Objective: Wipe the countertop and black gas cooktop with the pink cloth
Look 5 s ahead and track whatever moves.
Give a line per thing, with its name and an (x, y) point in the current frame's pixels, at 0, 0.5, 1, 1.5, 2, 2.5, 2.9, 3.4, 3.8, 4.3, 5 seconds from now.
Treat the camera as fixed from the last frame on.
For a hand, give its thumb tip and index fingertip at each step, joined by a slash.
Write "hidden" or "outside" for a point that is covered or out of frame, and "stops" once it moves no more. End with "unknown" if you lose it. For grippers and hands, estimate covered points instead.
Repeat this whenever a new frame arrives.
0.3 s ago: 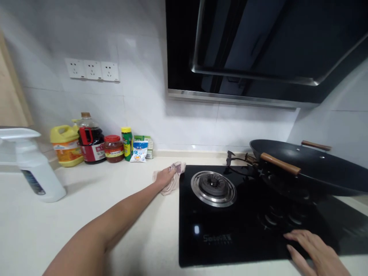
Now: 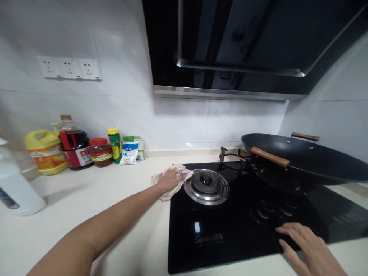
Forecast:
pink cloth: (173, 181) (197, 161) (225, 170) (234, 177) (226, 166) (234, 177) (233, 198) (186, 247) outside outside outside
left hand: (183, 175)/(179, 168) (214, 164)/(207, 161) (243, 177)/(236, 169) (254, 184)/(244, 177) (245, 166)/(235, 163) (255, 180)/(243, 176) (259, 208)/(246, 199) (210, 267)/(202, 242) outside outside (79, 274)/(88, 254)
right hand: (282, 244)/(278, 232) (282, 240)/(278, 229) (281, 237)/(276, 230) (283, 238)/(277, 231) (284, 236)/(277, 229) (285, 237)/(278, 232) (286, 238)/(279, 230) (287, 239)/(281, 228) (289, 238)/(281, 230) outside/(272, 264) outside

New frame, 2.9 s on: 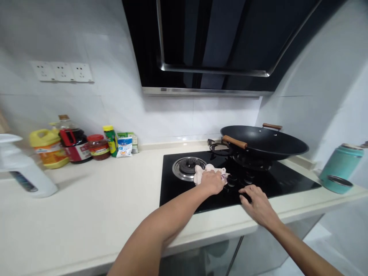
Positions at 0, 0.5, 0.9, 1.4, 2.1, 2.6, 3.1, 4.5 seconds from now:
pink cloth: (209, 176) (170, 205) (143, 227) (210, 214) (173, 232) (110, 255) (233, 221) (218, 169)
left hand: (226, 179)/(219, 176) (186, 213)/(182, 203) (166, 229)/(162, 224) (242, 238)/(240, 219) (96, 225)/(99, 217) (92, 222)/(96, 219) (95, 222)/(96, 219) (94, 222)/(96, 222)
right hand: (242, 196)/(239, 193) (243, 197)/(241, 192) (243, 196)/(240, 193) (230, 213)/(222, 205) (175, 263)/(173, 225) outside/(106, 254) (240, 222)/(236, 216) (208, 163)/(211, 162)

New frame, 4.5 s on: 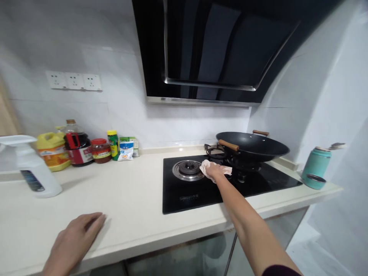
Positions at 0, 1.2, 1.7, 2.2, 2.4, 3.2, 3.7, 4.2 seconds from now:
pink cloth: (214, 170) (261, 187) (243, 172) (237, 176) (234, 177) (230, 175) (243, 185) (255, 180)
right hand: (205, 165)/(208, 164) (260, 181)/(258, 179) (232, 170)/(235, 169) unknown

